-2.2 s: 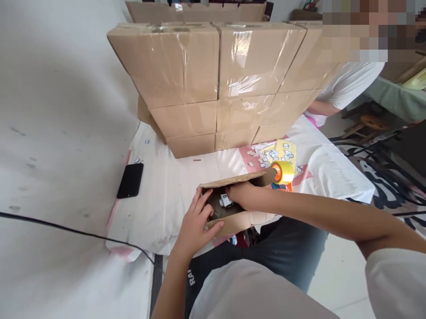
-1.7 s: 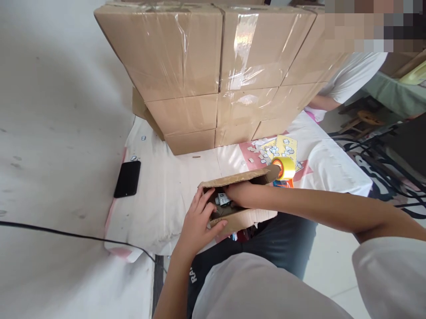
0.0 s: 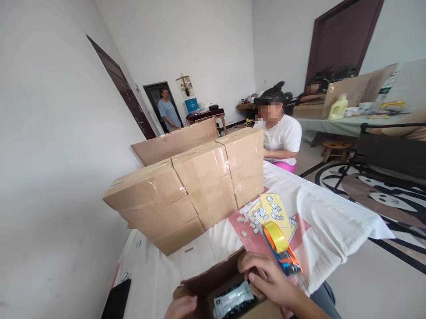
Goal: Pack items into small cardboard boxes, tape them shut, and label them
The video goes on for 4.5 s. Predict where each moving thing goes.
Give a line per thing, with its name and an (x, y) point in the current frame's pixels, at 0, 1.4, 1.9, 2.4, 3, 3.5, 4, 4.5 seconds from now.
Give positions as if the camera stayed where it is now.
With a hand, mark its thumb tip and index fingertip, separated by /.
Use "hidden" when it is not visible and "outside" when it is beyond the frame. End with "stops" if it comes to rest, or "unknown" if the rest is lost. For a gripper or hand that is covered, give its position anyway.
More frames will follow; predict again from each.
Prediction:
small cardboard box covered in tape: (223, 292) (231, 296) (231, 297) (231, 301) (226, 276) (223, 291) stops
tape dispenser with yellow roll: (280, 246) (280, 246) (280, 246) (280, 246) (278, 242) (308, 287) (331, 300) (302, 264)
right hand: (248, 275)/(244, 276) (254, 268)/(249, 238) (255, 263)/(248, 243) (267, 267)/(260, 241) (273, 243)/(272, 232) (326, 270)/(306, 270) (339, 258)/(315, 278) (316, 244)/(308, 266)

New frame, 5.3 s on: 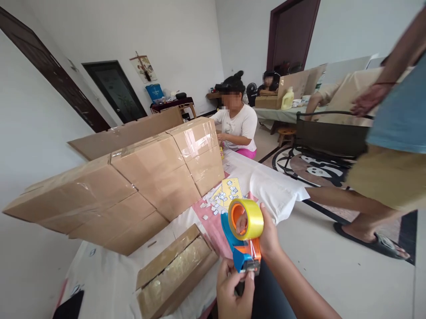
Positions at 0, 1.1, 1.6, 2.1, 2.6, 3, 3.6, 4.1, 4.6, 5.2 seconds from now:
small cardboard box covered in tape: (176, 273) (176, 273) (176, 273) (176, 273) (176, 273) (176, 273) (167, 271) (175, 268) (178, 261) (178, 263)
tape dispenser with yellow roll: (244, 234) (242, 235) (252, 286) (266, 226) (234, 213) (232, 212) (232, 212) (232, 212) (232, 212) (240, 208)
strip of clear tape: hidden hidden hidden (176, 295) (171, 279) (176, 291) (160, 262) (169, 260) hidden hidden
left hand: (247, 271)/(255, 276) (242, 275)/(244, 291) unknown
right hand: (259, 201)/(241, 207) (254, 212)/(242, 223) (259, 245)/(255, 283) (272, 207)/(263, 215) (238, 207)/(241, 203) (174, 291)/(167, 296) (163, 258)/(162, 263) (177, 240)/(177, 232) (244, 184)/(243, 187) (241, 205)/(245, 191)

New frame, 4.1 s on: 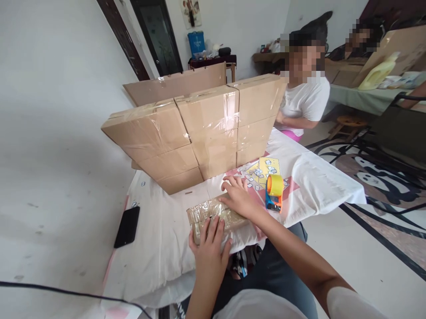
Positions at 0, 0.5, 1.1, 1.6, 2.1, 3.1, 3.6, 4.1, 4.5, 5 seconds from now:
tape dispenser with yellow roll: (274, 191) (274, 191) (284, 190) (305, 170) stops
small piece of label sheet: hidden hidden hidden hidden hidden (275, 180) (281, 218) (273, 222) (273, 228) (272, 239)
left hand: (227, 236)/(225, 219) (223, 229)/(227, 215) (226, 229)/(227, 213) (227, 229)/(228, 212) (226, 229)/(227, 213) (224, 229)/(223, 215) (279, 219)/(275, 224) (265, 224)/(263, 226) (263, 230)/(260, 235) (263, 233)/(257, 242)
right hand: (220, 197)/(221, 191) (293, 167)/(290, 170) (287, 187)/(293, 175) (305, 170)/(311, 158) (284, 180)/(279, 177) (275, 180)/(274, 180) (287, 216)/(285, 211) (275, 223)/(274, 230) (270, 226)/(271, 237) (280, 231)/(277, 242)

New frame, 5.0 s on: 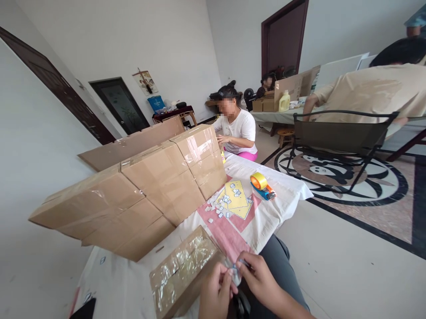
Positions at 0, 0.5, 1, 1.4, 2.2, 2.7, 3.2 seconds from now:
small piece of label sheet: (237, 271) (248, 225) (236, 198) hidden hidden hidden hidden
small white and blue label: (231, 272) (207, 261) (201, 272) (199, 271) (225, 258) (225, 230) (215, 237)
left hand: (228, 267)/(227, 282) (202, 258)/(204, 267) (196, 272)/(199, 280) (194, 269)/(198, 279) (222, 261)/(223, 266) (169, 261)/(157, 257) (170, 264)/(159, 263)
right hand: (238, 258)/(242, 272) (244, 225)/(247, 233) (233, 202)/(234, 199) (236, 201)/(235, 201) (224, 257)/(226, 262) (225, 230)/(234, 237) (215, 235)/(220, 242)

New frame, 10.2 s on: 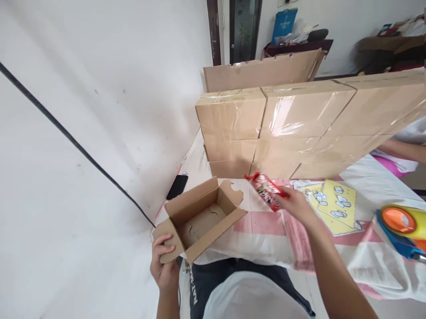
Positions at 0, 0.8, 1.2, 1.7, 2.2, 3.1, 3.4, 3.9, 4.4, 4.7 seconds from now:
small plain cardboard box: (200, 220) (227, 233) (230, 229) (225, 218) (235, 227) (234, 226) (237, 230) (240, 229) (234, 232) (234, 234)
red snack packet: (266, 191) (222, 231) (230, 227) hidden hidden hidden hidden hidden hidden hidden
left hand: (173, 249)/(173, 251) (192, 249)/(194, 248) (201, 256)/(198, 238) (207, 237)/(192, 219) (208, 230)/(212, 224) (228, 240)/(233, 221) (228, 240)/(235, 224) (228, 238)/(237, 224) (230, 242)/(235, 227) (231, 243)/(233, 226)
right hand: (272, 194)/(270, 193) (233, 225)/(232, 227) (271, 204)/(266, 192) (259, 219)/(258, 196) (262, 223)/(254, 214) (264, 223)/(257, 211) (265, 227)/(256, 213) (266, 227)/(258, 214) (262, 226)/(259, 204) (263, 228)/(258, 208)

